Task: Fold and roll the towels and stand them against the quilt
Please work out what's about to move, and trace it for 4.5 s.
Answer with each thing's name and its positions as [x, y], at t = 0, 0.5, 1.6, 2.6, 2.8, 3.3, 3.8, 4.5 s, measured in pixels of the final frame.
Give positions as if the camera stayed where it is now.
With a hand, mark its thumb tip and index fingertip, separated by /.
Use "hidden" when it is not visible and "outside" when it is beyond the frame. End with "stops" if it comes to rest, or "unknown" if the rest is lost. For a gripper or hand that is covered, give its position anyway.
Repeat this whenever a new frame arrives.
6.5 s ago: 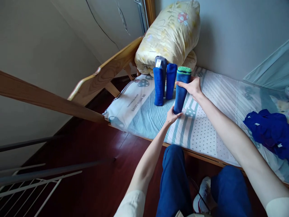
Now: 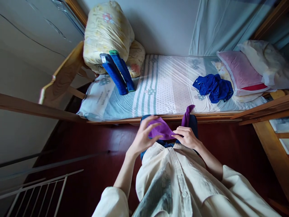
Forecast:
purple towel: [166, 131] [166, 138] [152, 122] [172, 120] [168, 117] [165, 81] [167, 88] [167, 99]
left hand: [162, 133]/[160, 127] [160, 138]/[158, 139] [90, 117]/[101, 114] [108, 131]/[117, 122] [110, 123]/[119, 117] [111, 66]/[112, 69] [131, 98]/[134, 95] [133, 114]/[136, 114]
right hand: [171, 135]/[171, 136] [175, 141]/[174, 142] [211, 115]/[206, 115] [232, 108]/[230, 109] [225, 102]/[223, 103] [218, 71]/[217, 71] [202, 93]/[200, 93] [198, 110]/[195, 110]

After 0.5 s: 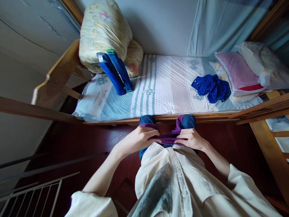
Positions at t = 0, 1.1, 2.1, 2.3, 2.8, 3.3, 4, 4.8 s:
purple towel: [166, 138] [152, 123] [171, 121] [168, 118] [165, 81] [166, 88] [165, 99] [162, 98]
left hand: [160, 139]/[157, 139] [88, 118]/[99, 115] [106, 132]/[115, 123] [108, 124]/[117, 118] [109, 66]/[110, 69] [129, 98]/[132, 96] [132, 115]/[134, 114] [157, 106]/[155, 101]
right hand: [175, 141]/[174, 143] [209, 115]/[205, 115] [231, 108]/[228, 109] [224, 102]/[222, 103] [217, 72]/[215, 71] [200, 94]/[198, 93] [197, 110]/[193, 110] [157, 104]/[156, 100]

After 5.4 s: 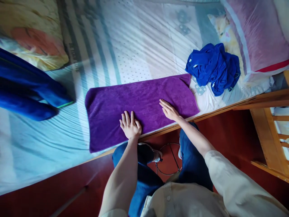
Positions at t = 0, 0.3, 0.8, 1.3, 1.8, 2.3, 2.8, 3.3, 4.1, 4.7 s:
purple towel: [144, 110] [144, 110] [141, 110] [140, 110] [139, 110] [136, 110] [134, 106] [134, 106] [134, 106] [143, 106]
left hand: [136, 120]/[132, 111] [136, 120]/[132, 110] [136, 120]/[131, 110] [136, 120]/[131, 111] [137, 120]/[132, 111] [137, 120]/[132, 111] [137, 120]/[132, 111] [137, 120]/[132, 111] [125, 112]/[125, 104] [93, 85]/[94, 82]
right hand: [163, 108]/[157, 101] [183, 101]/[180, 94] [189, 76]/[190, 74] [184, 69]/[184, 64] [194, 102]/[188, 98] [200, 110]/[194, 112] [181, 90]/[182, 81] [180, 90]/[182, 82] [148, 107]/[148, 98] [149, 107]/[148, 98]

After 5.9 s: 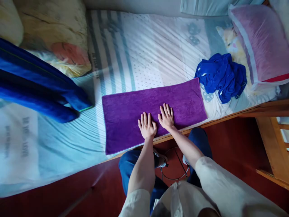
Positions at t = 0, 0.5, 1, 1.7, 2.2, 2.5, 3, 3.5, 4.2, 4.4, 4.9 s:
purple towel: [154, 115] [154, 115] [154, 115] [154, 115] [154, 115] [154, 115] [154, 115] [163, 110] [176, 139] [194, 175] hidden
left hand: [153, 121]/[149, 112] [153, 121]/[150, 112] [153, 121]/[150, 112] [155, 128]/[151, 119] [156, 140]/[156, 131] [157, 121]/[160, 115] [160, 91]/[159, 87] [156, 84]/[155, 84] [156, 79]/[156, 76] [152, 79]/[151, 77] unknown
right hand: [161, 115]/[160, 106] [203, 113]/[203, 106] [189, 91]/[191, 85] [175, 134]/[174, 132] [166, 133]/[168, 135] [166, 133]/[168, 136] [164, 133]/[168, 136] [164, 133]/[168, 137] [189, 145]/[192, 143] [209, 150]/[208, 142] outside/[282, 140]

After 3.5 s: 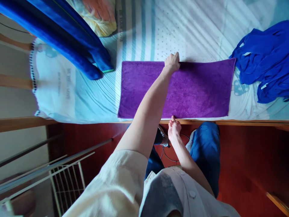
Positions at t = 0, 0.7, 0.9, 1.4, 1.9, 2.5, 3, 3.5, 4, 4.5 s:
purple towel: [176, 90] [177, 117] [183, 157] hidden hidden hidden [193, 186] [185, 75] [181, 93] [181, 94]
left hand: [178, 61]/[177, 60] [173, 39]/[175, 33] [158, 11]/[159, 9] unknown
right hand: [172, 116]/[175, 121] [194, 138]/[198, 137] [217, 153]/[219, 142] unknown

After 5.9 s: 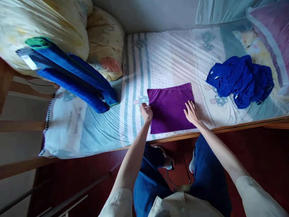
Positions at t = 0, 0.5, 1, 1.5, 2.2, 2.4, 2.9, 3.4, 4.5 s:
left hand: [149, 106]/[147, 103] [161, 97]/[156, 90] [173, 98]/[171, 91] [167, 98]/[164, 91] [171, 125]/[169, 117] [163, 130]/[160, 121] [156, 141]/[152, 131] [153, 137]/[154, 131] [153, 137]/[154, 132]
right hand: [185, 109]/[184, 102] [179, 98]/[181, 89] [173, 96]/[173, 88] [171, 95]/[173, 88] [176, 123]/[175, 113] [186, 124]/[186, 115] [206, 130]/[204, 125] [206, 127]/[203, 124] [200, 130]/[198, 126]

